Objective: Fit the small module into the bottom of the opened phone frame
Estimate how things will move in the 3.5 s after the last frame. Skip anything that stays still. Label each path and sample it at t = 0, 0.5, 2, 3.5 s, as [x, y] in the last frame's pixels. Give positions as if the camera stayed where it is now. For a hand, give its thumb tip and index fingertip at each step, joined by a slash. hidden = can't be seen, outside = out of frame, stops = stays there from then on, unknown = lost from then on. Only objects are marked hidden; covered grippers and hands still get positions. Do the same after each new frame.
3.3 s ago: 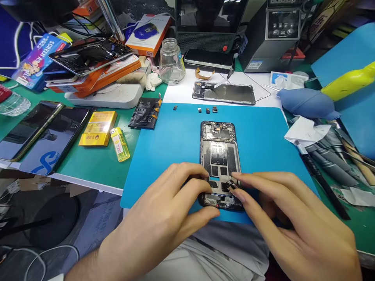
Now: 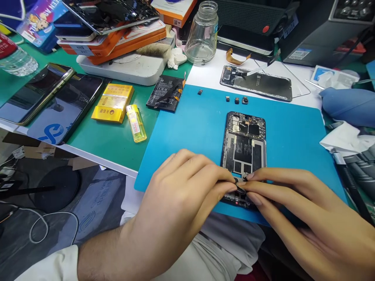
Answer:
small black and silver phone module: [241, 183] [238, 184] [241, 181] [248, 199]
left hand: [234, 178]/[229, 184] [222, 171]/[227, 178] [239, 203]/[229, 181] [234, 174]/[232, 182]
right hand: [255, 191]/[239, 186] [246, 193]/[235, 187] [250, 197]/[230, 181] [273, 206]/[259, 208]

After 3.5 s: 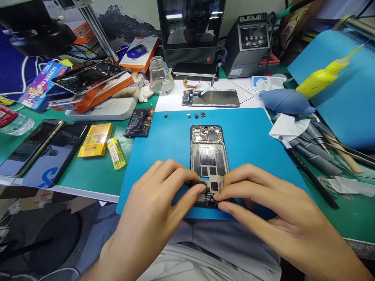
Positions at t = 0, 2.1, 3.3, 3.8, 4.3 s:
left hand: [196, 176]/[199, 184] [192, 191]/[195, 194] [197, 184]/[194, 194] [199, 186]/[195, 189] [196, 180]/[195, 191]
right hand: [222, 196]/[218, 201] [232, 214]/[219, 201] unknown

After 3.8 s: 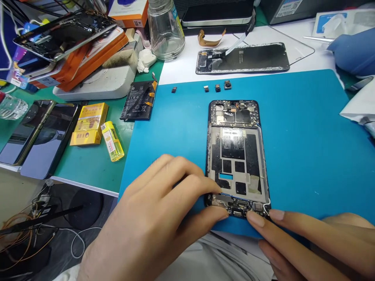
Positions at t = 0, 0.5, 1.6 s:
small black and silver phone module: [238, 208] [240, 209] [228, 194]
left hand: [224, 194]/[217, 194] [219, 183]/[215, 197] [225, 178]/[212, 190]

